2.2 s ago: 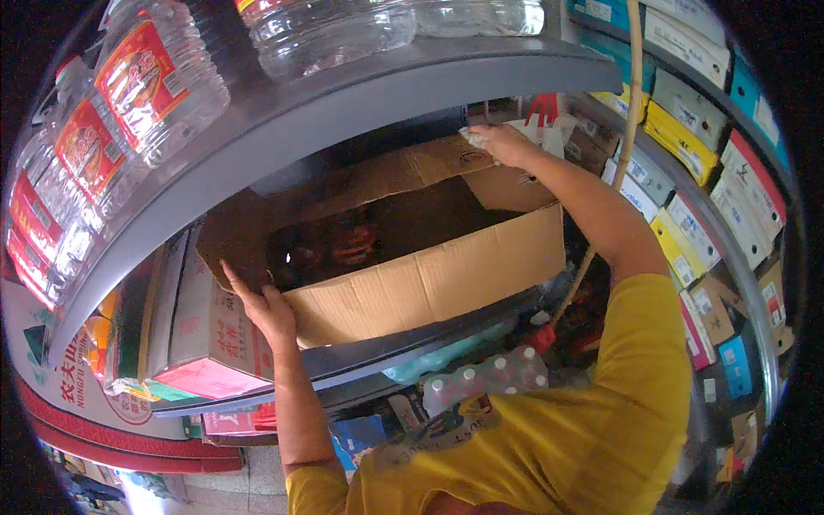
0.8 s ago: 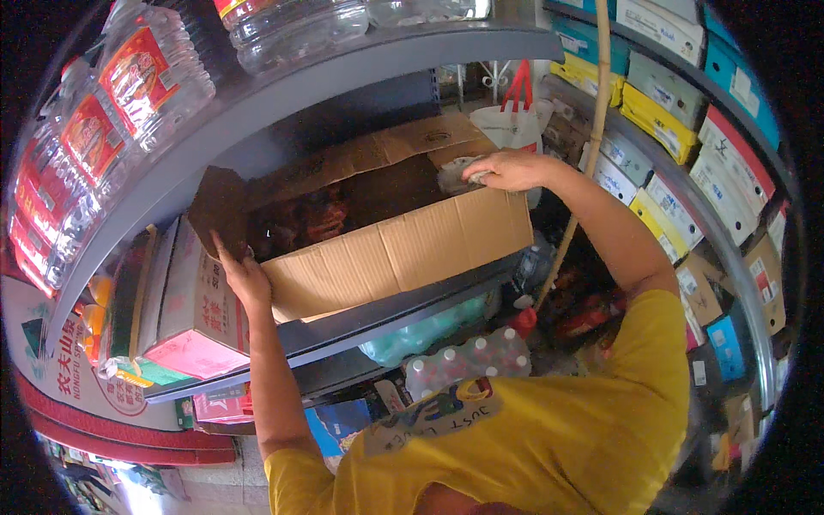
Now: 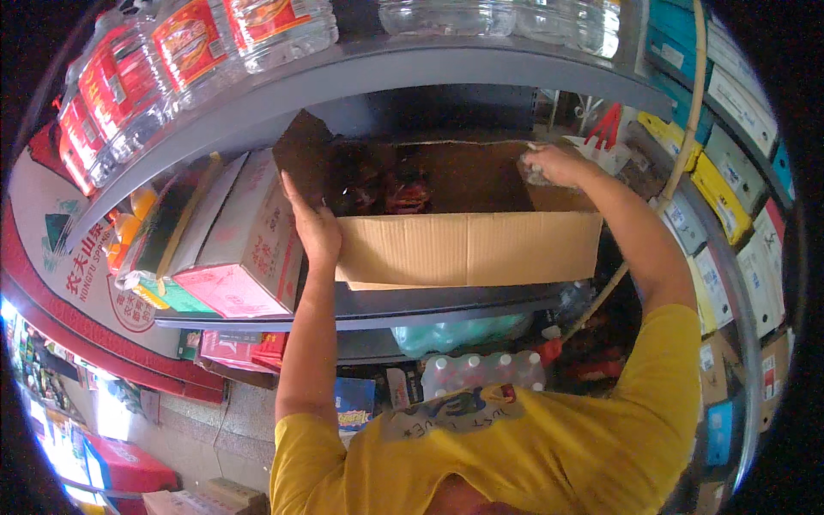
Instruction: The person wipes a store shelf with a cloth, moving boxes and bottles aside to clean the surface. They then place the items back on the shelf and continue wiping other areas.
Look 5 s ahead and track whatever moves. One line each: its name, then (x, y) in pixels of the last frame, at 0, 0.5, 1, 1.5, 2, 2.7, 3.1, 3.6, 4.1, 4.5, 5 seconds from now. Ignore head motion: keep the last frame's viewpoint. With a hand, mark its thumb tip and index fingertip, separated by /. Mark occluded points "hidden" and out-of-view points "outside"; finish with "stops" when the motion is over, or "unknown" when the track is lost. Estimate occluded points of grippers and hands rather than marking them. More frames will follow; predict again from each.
open brown cardboard box: (451, 219) (441, 199) (454, 217) (451, 217) (461, 219) (448, 192) (453, 187) (452, 182) (436, 195) stops
grey wiping cloth: (534, 167) (492, 130) (337, 174) (347, 212) (550, 306) (526, 274) (537, 269) (533, 269) (392, 348) (300, 331) (312, 338)
left hand: (319, 205)/(283, 173) (333, 202)/(331, 184) (334, 207)/(327, 186) (325, 213)/(293, 193) (361, 283)/(354, 268) (360, 252)/(356, 241) (380, 258)/(361, 245) (354, 344)/(324, 327) (230, 312)/(215, 314) (239, 303)/(238, 296) (243, 309)/(246, 294)
right hand: (539, 171)/(522, 159) (481, 105)/(491, 82) (341, 173)/(331, 161) (362, 215)/(337, 210) (557, 284)/(571, 272) (537, 236)/(546, 228) (550, 236)/(564, 230) (549, 235)/(566, 229) (381, 316)/(380, 303) (283, 301)/(291, 268) (298, 307)/(310, 288)

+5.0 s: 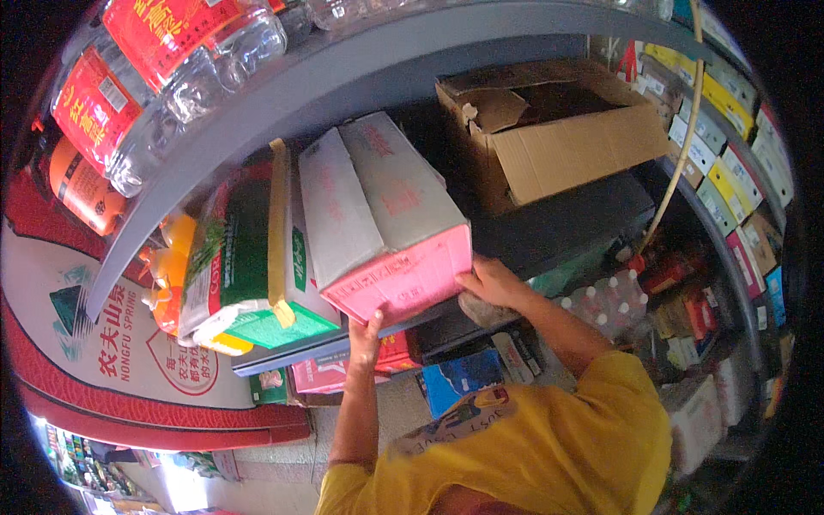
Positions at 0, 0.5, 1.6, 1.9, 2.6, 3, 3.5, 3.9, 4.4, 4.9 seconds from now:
grey wiping cloth: (483, 309) (497, 288) (560, 282) (537, 242) (613, 175) (574, 256) (354, 335) (351, 337) (362, 331) (385, 349)
pink and white carton: (384, 219) (414, 200) (390, 215) (389, 212) (369, 228) (406, 212) stops
green carton covered with a printed bag: (251, 257) (251, 257) (251, 257) (251, 257) (251, 257) (251, 257) (251, 268) (260, 267) (285, 255) (288, 261)
left hand: (378, 310)/(370, 294) (403, 290)/(394, 280) (366, 299)/(356, 287) (357, 299)/(346, 287) (348, 324)/(334, 314) (398, 298)/(380, 281) (267, 336)/(260, 325) (276, 340)/(275, 318) (299, 328)/(293, 312) (287, 314)/(278, 298)
right hand: (458, 281)/(458, 257) (486, 259)/(489, 236) (569, 294)/(557, 276) (553, 251)/(541, 240) (614, 183)/(613, 168) (567, 274)/(563, 255) (348, 331)/(348, 289) (339, 328)/(349, 296) (358, 308)/(371, 287) (383, 346)/(383, 319)

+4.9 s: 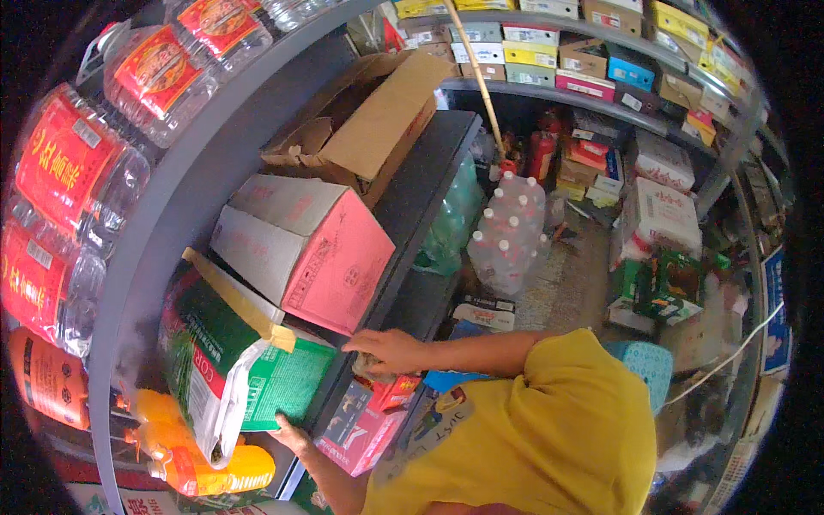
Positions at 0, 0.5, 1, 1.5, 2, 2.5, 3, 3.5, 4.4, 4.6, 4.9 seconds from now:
grey wiping cloth: (369, 367) (363, 310) (431, 345) (480, 342) (425, 476) outside outside outside hidden hidden hidden
pink and white carton: (306, 251) (314, 246) (330, 251) (330, 251) (330, 251) (330, 251) hidden hidden hidden hidden hidden
left hand: (277, 411)/(262, 405) (275, 412)/(264, 406) (292, 416)/(270, 416) (450, 486)/(429, 506) outside outside outside unknown
right hand: (366, 366)/(348, 344) (352, 307)/(350, 291) (418, 343)/(413, 331) (460, 333)/(458, 322) (404, 473)/(399, 469) outside outside outside unknown

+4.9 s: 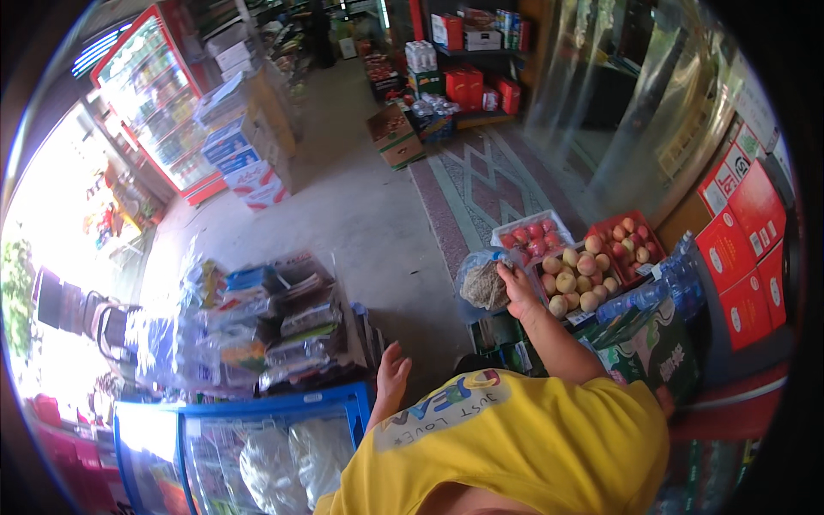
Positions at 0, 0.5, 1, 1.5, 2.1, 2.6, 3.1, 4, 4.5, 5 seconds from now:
grey wiping cloth: (484, 285) (509, 211) (458, 144) (478, 138) (514, 106) (520, 98) (517, 96) (519, 88) stops
left hand: (410, 360)/(396, 342) (428, 218)/(420, 203) (336, 194)/(342, 197) (360, 165)/(364, 169) (410, 109)/(412, 114) (423, 95)/(425, 100) (429, 91)/(431, 97) stops
right hand: (500, 264)/(496, 263) (526, 195)/(524, 196) (472, 131)/(471, 134) (492, 126)/(492, 131) (527, 98)/(525, 104) (532, 90)/(531, 96) (529, 86)/(530, 94) (532, 78)/(533, 86) stops

